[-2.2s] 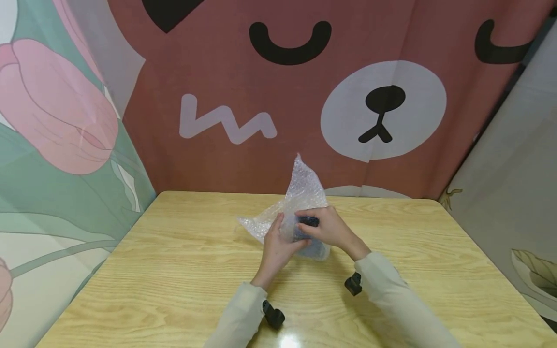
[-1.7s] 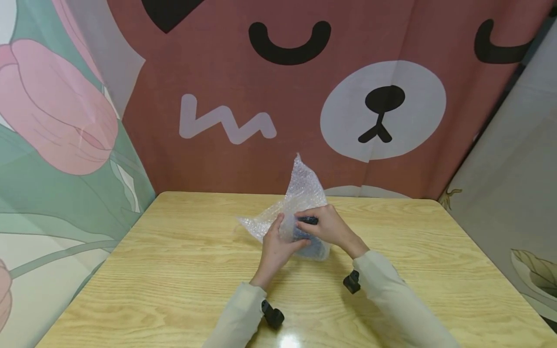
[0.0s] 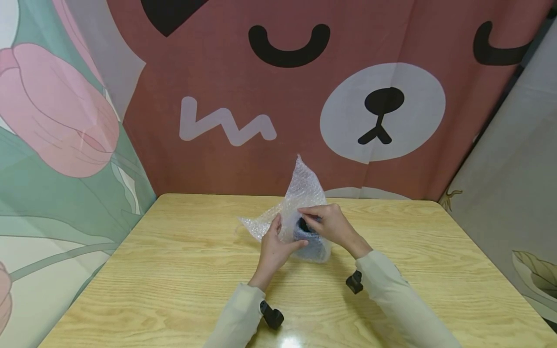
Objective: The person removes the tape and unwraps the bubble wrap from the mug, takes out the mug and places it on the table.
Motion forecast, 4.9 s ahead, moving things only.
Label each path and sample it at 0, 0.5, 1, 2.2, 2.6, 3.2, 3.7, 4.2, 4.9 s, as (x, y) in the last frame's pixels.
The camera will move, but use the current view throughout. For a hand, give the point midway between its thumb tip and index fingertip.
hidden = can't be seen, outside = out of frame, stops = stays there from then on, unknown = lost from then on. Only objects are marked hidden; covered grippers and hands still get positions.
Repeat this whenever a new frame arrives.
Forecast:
clear bubble wrap sheet: (295, 212) (296, 212) (297, 212) (301, 215) (302, 215) (308, 216) (311, 217) (315, 218) (318, 218)
right hand: (303, 215) (305, 211) (309, 208) (322, 200) (326, 199) (340, 193) (354, 192) (365, 192) (381, 196)

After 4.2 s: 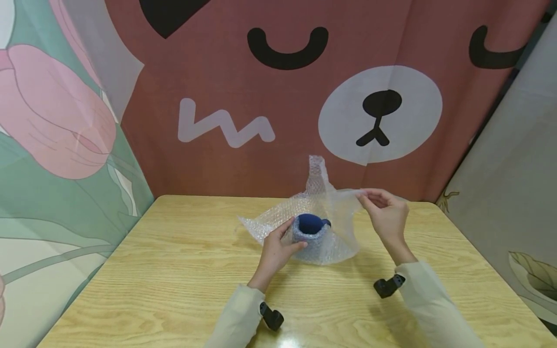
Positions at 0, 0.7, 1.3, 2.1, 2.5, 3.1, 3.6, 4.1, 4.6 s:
clear bubble wrap sheet: (313, 219) (317, 220) (319, 220) (323, 221) stops
right hand: (364, 194) (379, 197) (382, 197) (394, 206) (399, 212) (399, 222) (402, 229) (403, 235) (403, 235)

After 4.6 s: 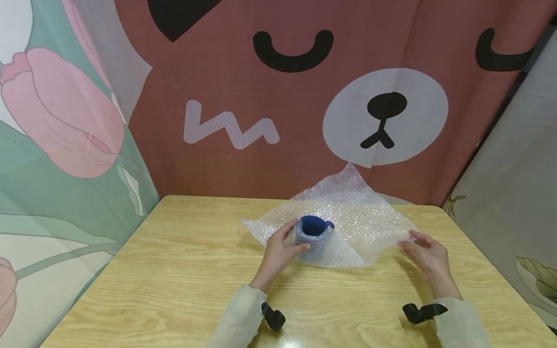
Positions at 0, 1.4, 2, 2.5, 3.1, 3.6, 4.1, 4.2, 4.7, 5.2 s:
left hand: (306, 232) (296, 217) (300, 217) (303, 216) (304, 218) (304, 217) (304, 220) (304, 220) (302, 218) (302, 216)
right hand: (407, 238) (398, 207) (349, 219) (334, 229) (330, 232) (330, 229) (328, 231) (329, 231) (331, 231) (331, 227)

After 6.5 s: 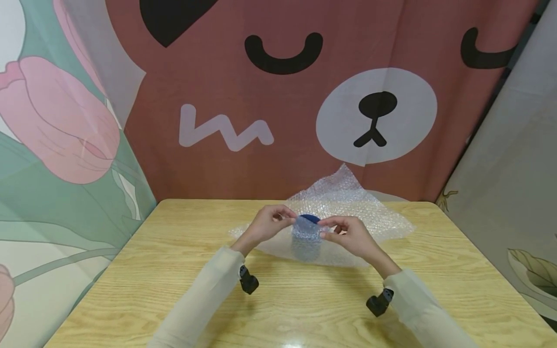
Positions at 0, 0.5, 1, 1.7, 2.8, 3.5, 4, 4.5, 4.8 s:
clear bubble wrap sheet: (320, 226) (320, 226) (320, 226) (319, 227) (319, 228) (319, 231) (318, 236) (317, 238) (316, 243)
left hand: (297, 220) (292, 218) (290, 222) (291, 224) (289, 242) (283, 272) (283, 287) (288, 293) (290, 285)
right hand: (321, 231) (326, 229) (327, 233) (323, 237) (324, 252) (325, 276) (327, 298) (322, 293) (322, 296)

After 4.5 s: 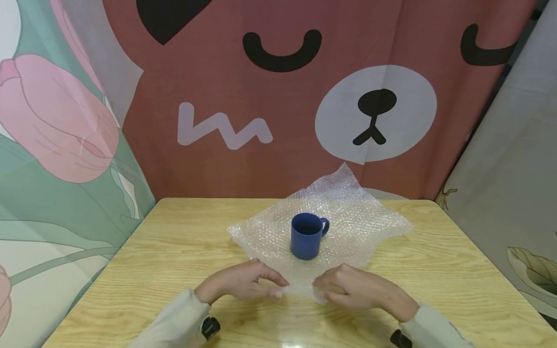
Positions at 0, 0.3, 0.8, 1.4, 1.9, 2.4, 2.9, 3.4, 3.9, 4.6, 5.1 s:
clear bubble wrap sheet: (316, 237) (315, 242) (314, 244) (314, 244) (314, 245) (314, 245) (314, 245) stops
right hand: (321, 292) (321, 295) (322, 294) (320, 291) (323, 232) (324, 210) (323, 220) (323, 223) (328, 226) stops

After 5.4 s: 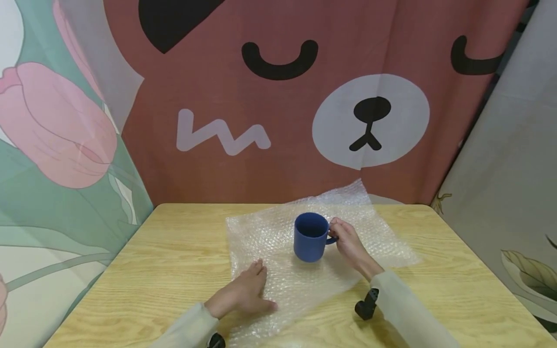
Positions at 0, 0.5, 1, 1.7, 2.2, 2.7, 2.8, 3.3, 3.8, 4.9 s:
blue mug: (311, 237) (323, 233) (341, 226) (366, 220) (392, 216) (404, 217) (405, 216) (401, 219) (397, 220) hidden
left hand: (272, 288) (263, 285) (255, 281) (245, 276) (244, 276) (243, 276) (243, 276) (246, 273) (250, 273) unknown
right hand: (335, 231) (347, 227) (368, 221) (397, 216) (421, 214) (431, 215) (430, 214) (425, 216) (419, 217) unknown

